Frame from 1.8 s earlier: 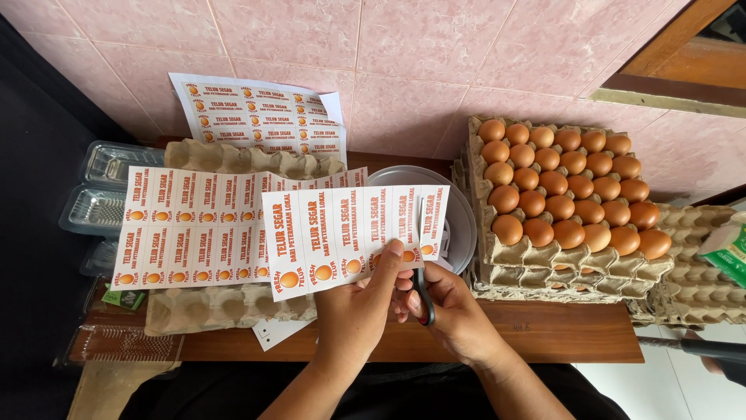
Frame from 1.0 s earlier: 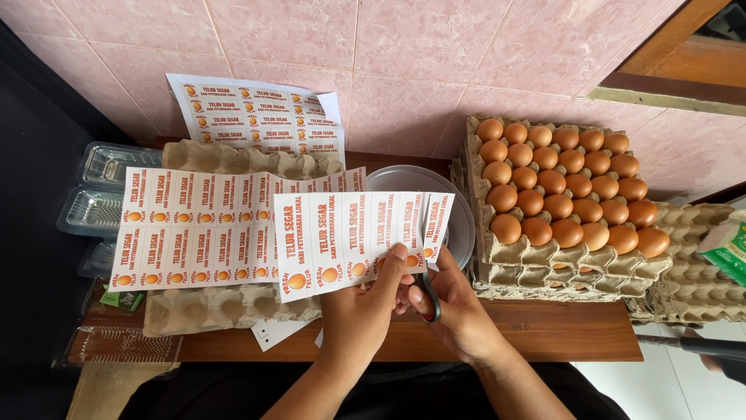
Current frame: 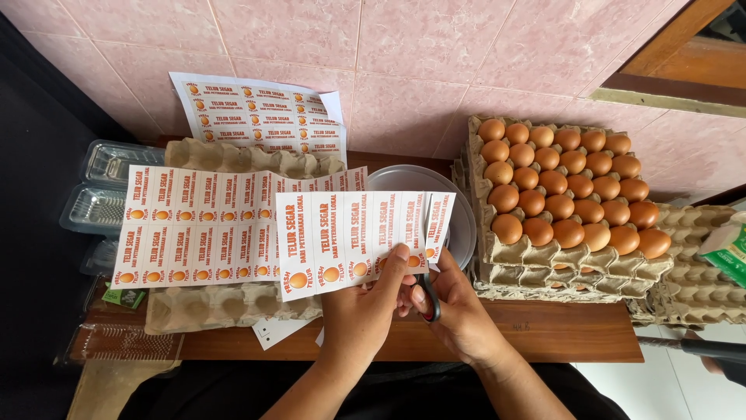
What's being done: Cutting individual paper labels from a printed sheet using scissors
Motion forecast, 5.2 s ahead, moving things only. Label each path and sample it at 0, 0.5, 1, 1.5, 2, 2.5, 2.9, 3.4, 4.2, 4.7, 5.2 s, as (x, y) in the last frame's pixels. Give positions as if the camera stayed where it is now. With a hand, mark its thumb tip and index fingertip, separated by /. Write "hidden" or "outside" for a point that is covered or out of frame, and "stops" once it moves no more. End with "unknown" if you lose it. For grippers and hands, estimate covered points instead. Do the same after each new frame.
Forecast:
black-handled scissors: (425, 275) (425, 274) (425, 275) (426, 275) (426, 275) (427, 276) (427, 275) (426, 277) (437, 268) stops
left hand: (405, 251)/(399, 253) (404, 250)/(402, 252) (405, 250)/(400, 250) (406, 251)/(401, 249) (407, 252)/(403, 248) (408, 253)/(403, 249) (407, 253)/(405, 250) (408, 255)/(404, 251) (413, 259)/(405, 248) (416, 259)/(410, 258) (416, 259)/(414, 243)
right hand: (413, 295)/(406, 241) (415, 295)/(406, 246) (413, 294)/(405, 247) (415, 294)/(406, 249) (414, 293)/(404, 247) (415, 295)/(405, 256) (416, 294)/(410, 273) (413, 294)/(407, 273) (421, 292)/(410, 253) (422, 290)/(411, 251) (422, 291)/(415, 247)

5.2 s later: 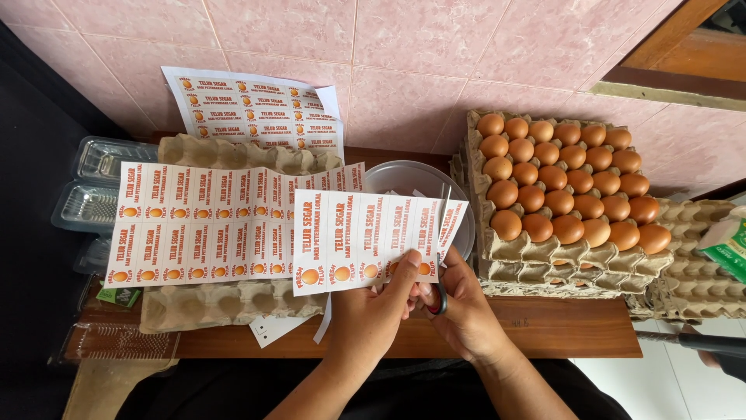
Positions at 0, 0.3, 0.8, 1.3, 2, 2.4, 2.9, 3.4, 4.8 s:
strip of printed egg labels: (367, 240) (367, 241) (367, 241) (369, 238) (340, 228) (350, 234) (382, 228) (345, 205) (356, 204)
black-handled scissors: (438, 264) (438, 264) (437, 263) (436, 258) (427, 250) (455, 236) (477, 221) (444, 233) (412, 257)
left hand: (414, 256)/(412, 240) (414, 256)/(413, 243) (413, 255)/(411, 249) (411, 254)/(408, 273) (388, 240)/(381, 233) (398, 246)/(387, 226) (419, 247)/(419, 232) (387, 227)/(381, 214) (397, 226)/(385, 201)
right hand: (420, 288)/(413, 244) (421, 290)/(410, 248) (416, 289)/(410, 248) (415, 282)/(413, 257) (420, 262)/(422, 270) (435, 259)/(429, 241) (449, 247)/(457, 226) (422, 265)/(418, 245) (405, 286)/(411, 269)

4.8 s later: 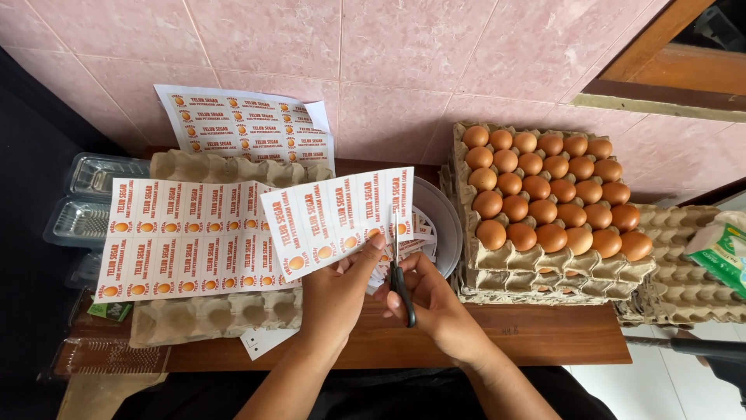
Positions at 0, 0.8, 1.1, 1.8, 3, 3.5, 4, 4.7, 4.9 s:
strip of printed egg labels: (340, 218) (347, 223) (350, 223) (349, 222) (355, 226) stops
left hand: (379, 239)/(369, 215) (384, 244)/(377, 220) (387, 245)/(378, 222) (387, 245)/(377, 225) (388, 248)/(383, 232) (390, 247)/(386, 244) stops
right hand: (390, 298)/(396, 280) (390, 301)/(393, 280) (393, 302)/(394, 280) (394, 302)/(391, 284) (396, 305)/(390, 288) (400, 310)/(392, 289) stops

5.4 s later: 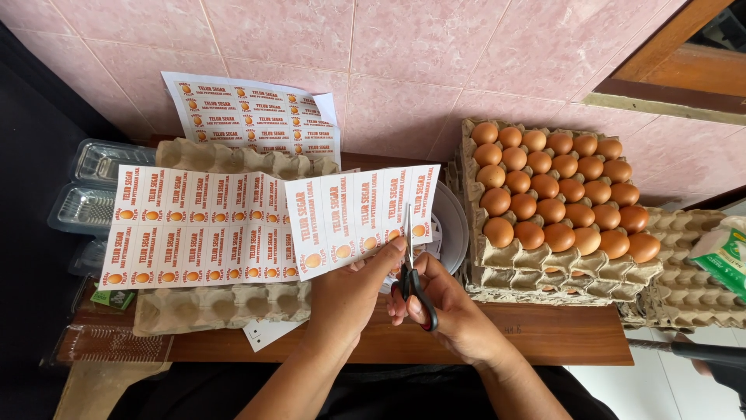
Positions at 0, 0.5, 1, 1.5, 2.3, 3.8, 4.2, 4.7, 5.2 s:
left hand: (402, 240)/(399, 241) (401, 242)/(398, 230) (403, 238)/(394, 220) (393, 241)/(385, 229) (399, 242)/(394, 243) (398, 241)/(393, 233) stops

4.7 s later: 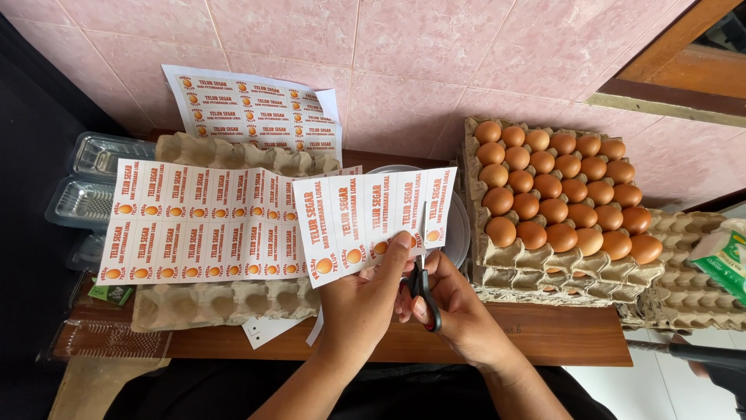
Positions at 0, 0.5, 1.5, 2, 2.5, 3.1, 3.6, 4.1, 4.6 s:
left hand: (404, 241)/(397, 227) (404, 241)/(396, 229) (406, 239)/(398, 232) (409, 242)/(405, 248) (410, 244)/(406, 240) (408, 244)/(404, 236) (411, 243)/(403, 226) (409, 244)/(406, 232) (411, 244)/(407, 233)
right hand: (412, 304)/(415, 285) (412, 306)/(417, 287) (415, 301)/(405, 273) (418, 298)/(410, 273) (419, 300)/(413, 275) (417, 300)/(411, 273) (417, 300)/(410, 272) (416, 299)/(415, 280) (415, 298)/(416, 280)

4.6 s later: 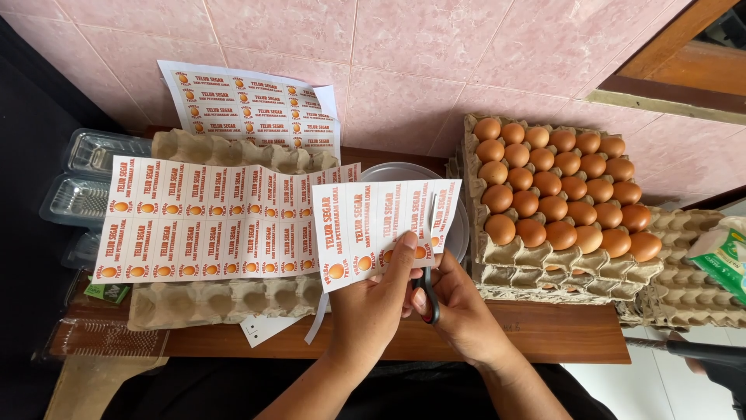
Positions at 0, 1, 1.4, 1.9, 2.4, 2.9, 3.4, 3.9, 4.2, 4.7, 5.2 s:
left hand: (411, 242)/(407, 230) (413, 245)/(407, 230) (410, 241)/(402, 235) (413, 243)/(406, 233) (414, 244)/(418, 246) (413, 243)/(413, 258) (413, 243)/(418, 263) (413, 246)/(417, 255) (417, 247)/(424, 256) stops
right hand: (414, 296)/(416, 278) (420, 291)/(430, 226) (414, 290)/(444, 237) (417, 293)/(408, 268) (423, 292)/(414, 274) stops

